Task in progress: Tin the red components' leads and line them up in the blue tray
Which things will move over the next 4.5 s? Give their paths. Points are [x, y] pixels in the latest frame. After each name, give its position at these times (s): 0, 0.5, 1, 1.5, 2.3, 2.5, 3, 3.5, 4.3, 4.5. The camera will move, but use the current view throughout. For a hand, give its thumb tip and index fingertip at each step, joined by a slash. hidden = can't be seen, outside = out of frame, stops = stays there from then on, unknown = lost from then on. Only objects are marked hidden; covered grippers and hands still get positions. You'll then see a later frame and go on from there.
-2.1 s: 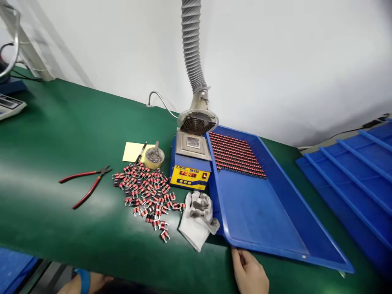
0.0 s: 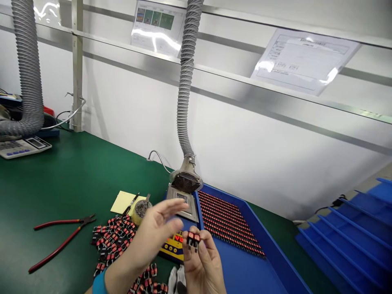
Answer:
red and black coil component: [194, 239] [196, 252] [193, 254] [195, 254] [196, 256] [196, 258] [187, 245] [180, 244] [178, 242] [178, 242]
left hand: [187, 222]/[185, 206] [206, 266]/[206, 225] [202, 266]/[204, 226] [204, 268]/[206, 233] [206, 269]/[210, 235] [205, 272]/[212, 238] [200, 246]/[205, 244] [199, 243]/[198, 254] [198, 238]/[197, 250] [198, 239]/[197, 251]
right hand: [197, 241]/[199, 239] [206, 249]/[197, 252] [209, 245]/[200, 250] [207, 241]/[200, 257] [208, 241]/[204, 252] [210, 243]/[207, 253] [204, 244]/[200, 253] [199, 243]/[198, 250] [201, 248]/[204, 237] [201, 248]/[202, 239]

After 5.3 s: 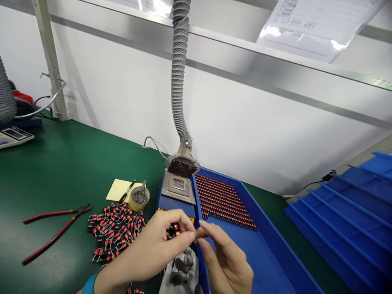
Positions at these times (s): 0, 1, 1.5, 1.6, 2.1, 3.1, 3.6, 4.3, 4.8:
red and black coil component: [175, 229] [175, 236] [176, 239] [176, 239] [177, 241] [176, 242] stops
left hand: [195, 230]/[192, 242] [194, 234]/[196, 247] [192, 231]/[194, 244] [195, 233]/[197, 246] [194, 235]/[195, 250] [193, 235]/[196, 251] [196, 236]/[200, 250] [195, 236]/[199, 249] [195, 239]/[196, 256]
right hand: [199, 238]/[196, 227] [201, 237]/[196, 248] [199, 241]/[198, 239] [201, 237]/[197, 245] [201, 242]/[200, 241] [203, 241]/[202, 242] [212, 238]/[206, 246] [215, 234]/[208, 261] [224, 235]/[220, 245]

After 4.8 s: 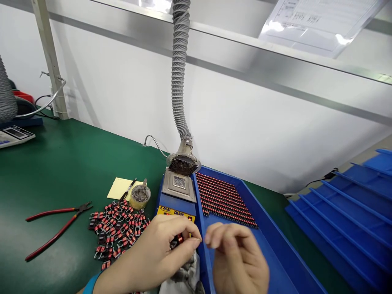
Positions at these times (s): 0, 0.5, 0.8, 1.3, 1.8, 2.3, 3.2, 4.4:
red and black coil component: [177, 241] [188, 223] [183, 227] [178, 223] [182, 223] [171, 225] stops
left hand: [196, 236]/[197, 252] [201, 235]/[195, 199] [191, 213]/[191, 211] [171, 192]/[169, 187] [179, 204]/[182, 202] [178, 207]/[181, 207] [178, 198]/[175, 203] [181, 210]/[182, 209]
right hand: [225, 232]/[221, 242] [197, 223]/[192, 212] [187, 221]/[189, 214] [182, 224]/[183, 218] [188, 223]/[188, 218] [176, 224]/[178, 221] [180, 227]/[181, 225] [181, 226]/[181, 223]

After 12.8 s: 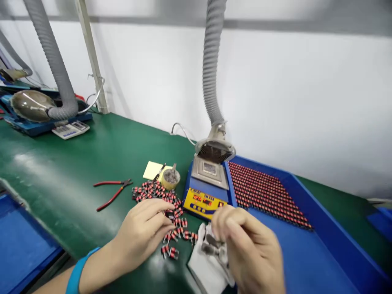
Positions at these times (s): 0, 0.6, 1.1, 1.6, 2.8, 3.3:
red and black coil component: [169, 215] [225, 200] [218, 198] hidden [213, 205] [211, 208]
left hand: [170, 224]/[168, 230] [226, 206]/[230, 207] [201, 209]/[203, 198] [203, 196]/[202, 220] [225, 211]/[226, 183] [223, 218]/[225, 188]
right hand: [227, 221]/[227, 245] [234, 201]/[226, 191] [203, 186]/[205, 189] [217, 197]/[221, 214] [229, 201]/[217, 199] [232, 205]/[221, 203]

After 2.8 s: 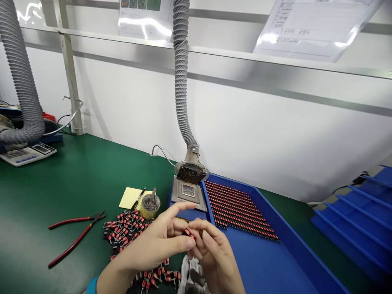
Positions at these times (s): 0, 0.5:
left hand: [199, 241]/[200, 208] [198, 249]/[198, 213]

